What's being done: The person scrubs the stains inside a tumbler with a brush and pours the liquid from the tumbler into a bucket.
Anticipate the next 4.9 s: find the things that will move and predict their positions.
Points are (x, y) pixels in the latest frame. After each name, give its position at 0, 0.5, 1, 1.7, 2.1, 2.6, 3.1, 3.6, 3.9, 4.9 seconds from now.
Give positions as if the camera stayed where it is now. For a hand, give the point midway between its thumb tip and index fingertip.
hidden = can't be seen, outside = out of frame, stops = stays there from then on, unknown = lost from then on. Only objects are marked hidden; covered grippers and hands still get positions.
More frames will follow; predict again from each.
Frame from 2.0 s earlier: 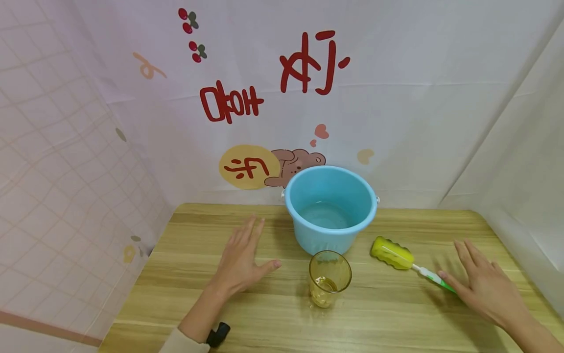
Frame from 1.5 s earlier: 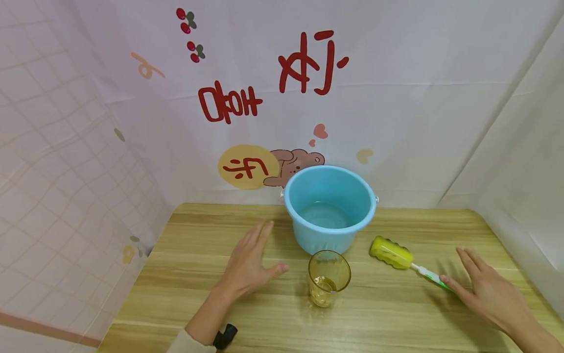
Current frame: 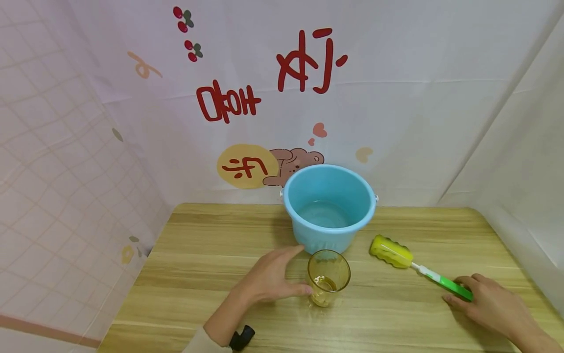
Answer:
yellow sponge brush with green and white handle: (417, 266) (417, 266) (417, 266) (417, 266) (417, 264) (418, 264) (418, 263) (418, 263) (418, 263) (436, 261)
left hand: (310, 268) (323, 276) (331, 283) stops
right hand: (452, 292) (457, 294) (456, 294) (459, 292) (461, 289) (465, 288) (469, 290) (463, 288) (463, 288) (484, 290)

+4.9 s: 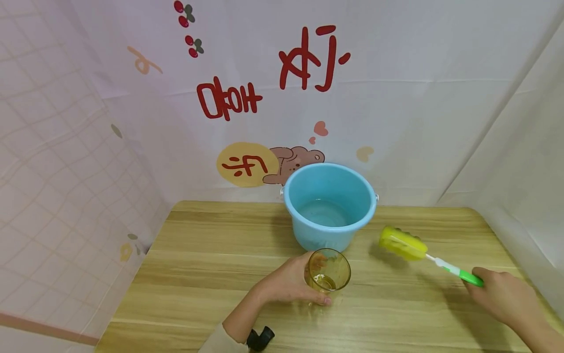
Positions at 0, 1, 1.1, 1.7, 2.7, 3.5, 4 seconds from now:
yellow sponge brush with green and white handle: (434, 260) (445, 251) (444, 250) (437, 247) (412, 248) (393, 253) (384, 254)
right hand: (481, 288) (495, 278) (495, 277) (492, 270) (456, 259) (438, 256) (434, 255)

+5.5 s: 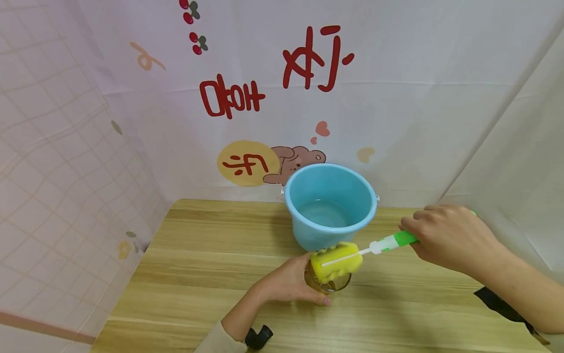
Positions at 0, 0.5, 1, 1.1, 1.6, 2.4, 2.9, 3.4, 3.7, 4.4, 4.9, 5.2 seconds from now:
yellow sponge brush with green and white handle: (372, 249) (369, 248) (366, 247) (365, 248) (358, 249) (345, 255) (340, 258) (337, 262) (331, 266) (330, 260) (335, 258) (338, 259)
right hand: (421, 236) (421, 235) (421, 226) (420, 226) (404, 223) (383, 229) (371, 234) (362, 239) (354, 240) (349, 234) (356, 235) (361, 238)

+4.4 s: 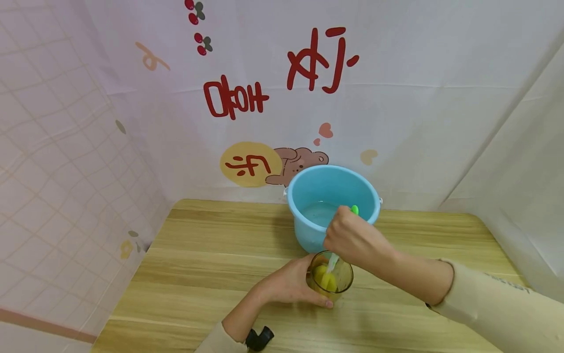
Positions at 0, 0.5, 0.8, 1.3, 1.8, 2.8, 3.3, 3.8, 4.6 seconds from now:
yellow sponge brush with green and white handle: (332, 263) (338, 261) (340, 262) (344, 265) (336, 268) (337, 261) (345, 262) (351, 266) (346, 270)
right hand: (352, 237) (359, 238) (364, 241) (374, 244) (362, 248) (358, 235) (379, 238) (388, 238) (385, 243)

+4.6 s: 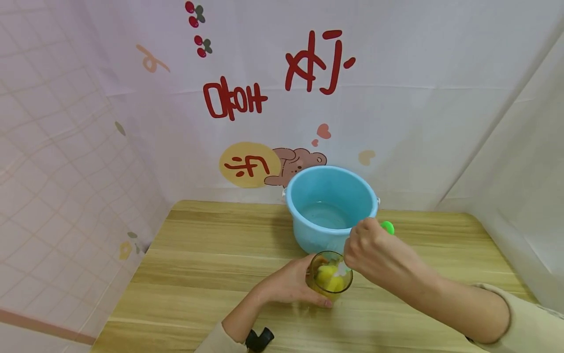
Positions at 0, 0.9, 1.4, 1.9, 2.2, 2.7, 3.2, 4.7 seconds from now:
yellow sponge brush with green and white handle: (342, 268) (329, 266) (334, 256) (342, 254) (347, 257) (352, 260) (345, 261) (334, 251)
right hand: (380, 241) (351, 241) (360, 227) (372, 225) (382, 231) (391, 236) (386, 234) (364, 217)

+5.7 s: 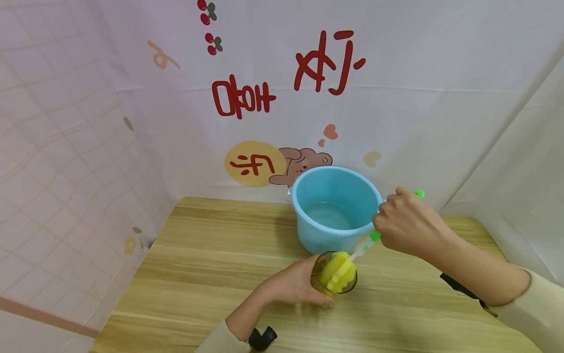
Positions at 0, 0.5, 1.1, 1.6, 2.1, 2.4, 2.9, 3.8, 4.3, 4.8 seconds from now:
yellow sponge brush with green and white handle: (360, 251) (364, 256) (362, 260) (355, 255) (352, 251) (355, 247) (361, 244) (371, 252) (366, 254) (362, 243)
right hand: (402, 225) (413, 234) (410, 235) (399, 229) (394, 221) (398, 219) (406, 219) (424, 230) (419, 230) (412, 218)

